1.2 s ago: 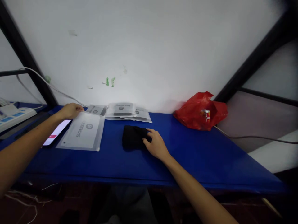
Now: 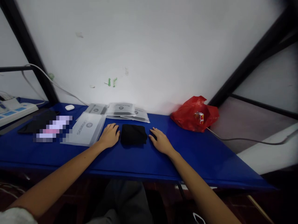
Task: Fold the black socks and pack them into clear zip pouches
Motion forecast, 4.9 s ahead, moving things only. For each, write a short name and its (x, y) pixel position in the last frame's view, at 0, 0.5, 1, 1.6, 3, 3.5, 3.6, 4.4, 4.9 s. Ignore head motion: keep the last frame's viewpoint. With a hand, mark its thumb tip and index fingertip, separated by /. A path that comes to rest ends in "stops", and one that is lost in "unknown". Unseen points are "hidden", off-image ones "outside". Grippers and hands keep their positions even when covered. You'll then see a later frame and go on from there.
black sock fabric: (134, 135) (135, 135) (126, 133) (123, 130) (134, 137) (136, 137) (135, 137) (137, 130) (134, 142)
left hand: (119, 130)/(119, 126) (127, 132)/(132, 127) (137, 141)/(131, 137) (129, 135)/(128, 134) (109, 128)/(109, 124) (120, 130)/(121, 128) (119, 130)/(120, 129) (119, 119)/(120, 120) (120, 143)/(120, 139)
right hand: (150, 135)/(150, 130) (150, 136)/(149, 130) (149, 136)/(149, 130) (150, 136)/(149, 130) (162, 139)/(158, 135) (152, 135)/(153, 132) (153, 135)/(154, 133) (157, 130)/(156, 131) (150, 146)/(149, 142)

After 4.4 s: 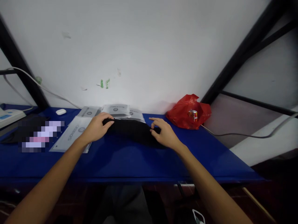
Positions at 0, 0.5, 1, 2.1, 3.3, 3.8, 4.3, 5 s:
black sock fabric: (132, 131) (130, 144) (128, 136) (130, 148) (129, 141) stops
left hand: (113, 122)/(114, 122) (115, 146)/(115, 142) (114, 138)/(114, 134) (114, 140)/(114, 139) (115, 142)/(115, 134) (114, 142)/(114, 135) (119, 159)/(117, 150) (101, 154)/(106, 152)
right hand: (152, 131)/(151, 131) (146, 147)/(145, 143) (145, 140)/(145, 135) (157, 145)/(158, 150) (143, 145)/(141, 139) (143, 145)/(141, 140) (144, 161)/(147, 157) (161, 159)/(157, 157)

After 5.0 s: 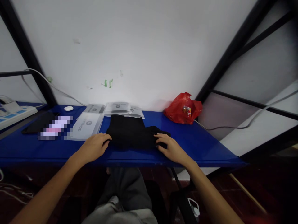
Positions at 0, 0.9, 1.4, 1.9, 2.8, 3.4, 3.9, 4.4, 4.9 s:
black sock fabric: (131, 133) (131, 132) (130, 131) (131, 137) (134, 135) (136, 138) (131, 134) (128, 132) (126, 132)
left hand: (108, 141)/(112, 140) (111, 129)/(113, 127) (107, 138)/(111, 138) (106, 136)/(109, 138) (119, 136)/(117, 128) (120, 146)/(113, 143) (112, 131)/(109, 130) unknown
right hand: (158, 146)/(155, 145) (153, 133)/(152, 130) (156, 140)/(151, 138) (159, 140)/(157, 142) (150, 135)/(149, 129) (155, 129)/(156, 123) (155, 134)/(149, 129) (156, 128)/(154, 124) (146, 136)/(144, 133)

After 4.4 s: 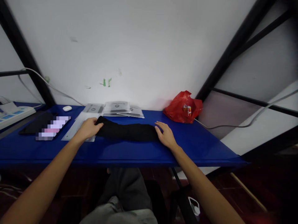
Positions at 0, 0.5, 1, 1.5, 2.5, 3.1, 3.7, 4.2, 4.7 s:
black sock fabric: (128, 132) (125, 132) (132, 131) (125, 131) (127, 130) (137, 130) (125, 132) stops
right hand: (155, 127)/(154, 123) (145, 136)/(143, 133) (145, 137)/(144, 132) (128, 131)/(125, 125) (145, 125)/(142, 121) (149, 130)/(148, 126) (128, 135)/(124, 127) (127, 132)/(125, 125) (120, 133)/(118, 127)

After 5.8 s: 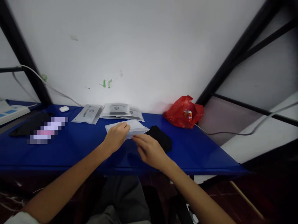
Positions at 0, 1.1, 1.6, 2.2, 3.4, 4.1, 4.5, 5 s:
black sock fabric: (160, 138) (152, 136) (151, 137) (150, 135) (155, 132) (136, 134) (132, 137) (131, 138)
left hand: (124, 131)/(127, 133) (114, 130)/(118, 128) (114, 130)/(118, 128) (115, 130)/(118, 128) (115, 127)/(119, 127) (126, 129)/(126, 134) (130, 130)/(132, 133) (133, 134)/(137, 135)
right hand: (139, 144)/(131, 139) (153, 144)/(155, 140) (157, 149)/(151, 133) (155, 144)/(147, 131) (161, 139)/(152, 126) (144, 142)/(134, 129) (136, 139)/(127, 134) (130, 136)/(125, 133)

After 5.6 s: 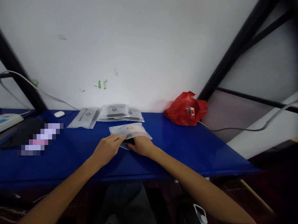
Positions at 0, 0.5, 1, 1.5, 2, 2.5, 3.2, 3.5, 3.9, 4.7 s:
clear ROCKBROS zip pouch: (130, 133) (128, 135) (128, 136) (126, 133) (122, 134) (122, 134) (124, 135) (123, 134) (125, 135) (127, 132)
left hand: (120, 140)/(126, 137) (116, 145)/(123, 142) (113, 149)/(120, 147) (110, 140)/(119, 140) (113, 132)/(114, 132) (118, 136)/(123, 138) (119, 140)/(123, 143) (109, 135)/(112, 139) (116, 142)/(120, 137) (110, 135)/(115, 137)
right hand: (127, 144)/(125, 134) (140, 149)/(136, 141) (141, 156)/(137, 147) (134, 145)/(131, 136) (131, 136)/(129, 138) (125, 139)/(122, 136) (128, 142)/(124, 143) (136, 139)/(132, 140) (137, 140)/(134, 141) (145, 137)/(143, 138)

